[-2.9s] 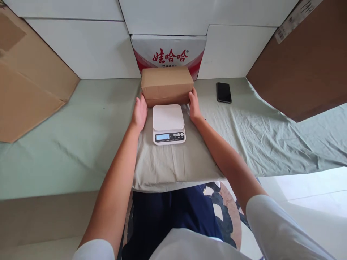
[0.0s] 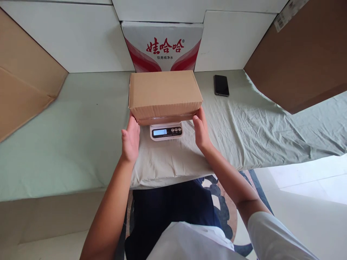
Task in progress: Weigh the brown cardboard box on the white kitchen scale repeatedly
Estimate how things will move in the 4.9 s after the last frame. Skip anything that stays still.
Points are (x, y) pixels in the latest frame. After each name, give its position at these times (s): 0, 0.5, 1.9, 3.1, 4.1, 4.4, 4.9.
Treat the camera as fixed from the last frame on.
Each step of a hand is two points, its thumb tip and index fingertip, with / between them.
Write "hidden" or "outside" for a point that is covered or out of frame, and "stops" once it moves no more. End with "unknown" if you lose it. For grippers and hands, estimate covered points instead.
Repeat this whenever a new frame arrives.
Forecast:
left hand: (122, 128)/(143, 105) (120, 128)/(142, 104) (118, 127)/(136, 102) (114, 129)/(126, 103) (118, 130)/(134, 103) (118, 130)/(134, 104) (120, 130)/(136, 105)
right hand: (193, 115)/(190, 99) (193, 116)/(190, 100) (196, 114)/(197, 98) (208, 111)/(201, 101) (208, 112)/(196, 98) (208, 112)/(194, 98) (206, 112)/(193, 97)

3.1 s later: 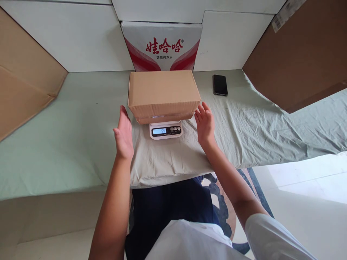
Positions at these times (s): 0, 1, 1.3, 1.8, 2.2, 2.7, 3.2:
left hand: (113, 127)/(126, 102) (118, 128)/(133, 102) (118, 129)/(133, 103) (120, 128)/(136, 104) (121, 128)/(138, 105) stops
right hand: (206, 110)/(200, 100) (207, 111)/(195, 97) (206, 111)/(193, 97) stops

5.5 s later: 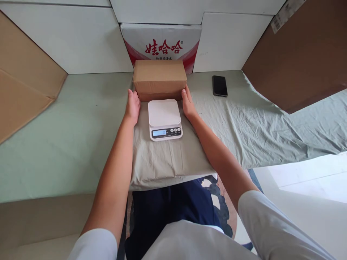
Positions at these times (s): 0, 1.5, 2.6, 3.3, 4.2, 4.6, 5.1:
small brown cardboard box: (160, 79) (155, 64) (162, 97) stops
right hand: (183, 90)/(180, 82) (184, 90)/(181, 73) (188, 120)/(188, 101) (190, 119)/(189, 102) (204, 100)/(200, 98) (200, 100)/(195, 99) (199, 100)/(195, 100)

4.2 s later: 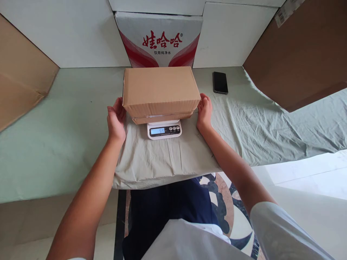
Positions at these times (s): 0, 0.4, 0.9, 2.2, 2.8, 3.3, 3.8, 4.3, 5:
small brown cardboard box: (161, 95) (161, 95) (161, 95) (161, 95) (161, 95) (161, 95) (161, 94) (161, 95) (158, 74)
left hand: (101, 102)/(122, 98) (92, 100)/(116, 96) (86, 99)/(113, 95) (103, 99)/(122, 96) (106, 119)/(120, 99) (110, 120)/(127, 100) (114, 120)/(129, 100) (120, 123)/(135, 105) (116, 83)/(135, 81)
right hand: (204, 97)/(200, 95) (199, 97)/(195, 96) (199, 97)/(194, 98) (199, 97)/(193, 100) (206, 99)/(197, 94) (200, 103)/(190, 97) (201, 105)/(190, 94) (200, 106)/(187, 97) (183, 82)/(179, 72)

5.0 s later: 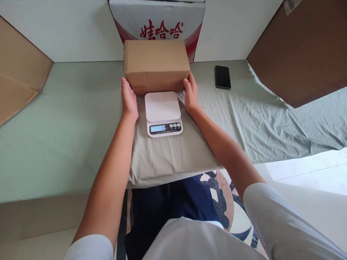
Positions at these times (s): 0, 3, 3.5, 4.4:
small brown cardboard box: (157, 67) (160, 50) (160, 87) (163, 89)
right hand: (185, 76)/(180, 65) (192, 89)/(194, 65) (190, 117)/(190, 96) (188, 118)/(191, 101)

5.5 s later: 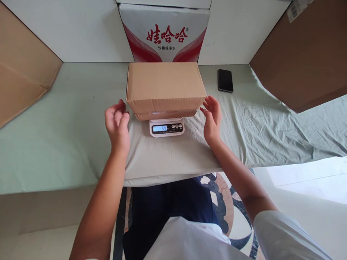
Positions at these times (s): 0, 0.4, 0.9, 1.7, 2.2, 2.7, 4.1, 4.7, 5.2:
left hand: (129, 113)/(120, 108) (123, 110)/(119, 107) (120, 106)/(121, 105) (119, 104)/(123, 106) (119, 104)/(123, 107) (119, 105)/(124, 107) (120, 101)/(124, 107) (122, 101)/(131, 103) (122, 102)/(132, 104)
right hand: (204, 109)/(205, 98) (205, 107)/(202, 105) (208, 106)/(210, 109) (203, 109)/(206, 111) (202, 107)/(206, 112) (202, 105)/(206, 112) (198, 102)/(197, 107) (201, 102)/(202, 87) unknown

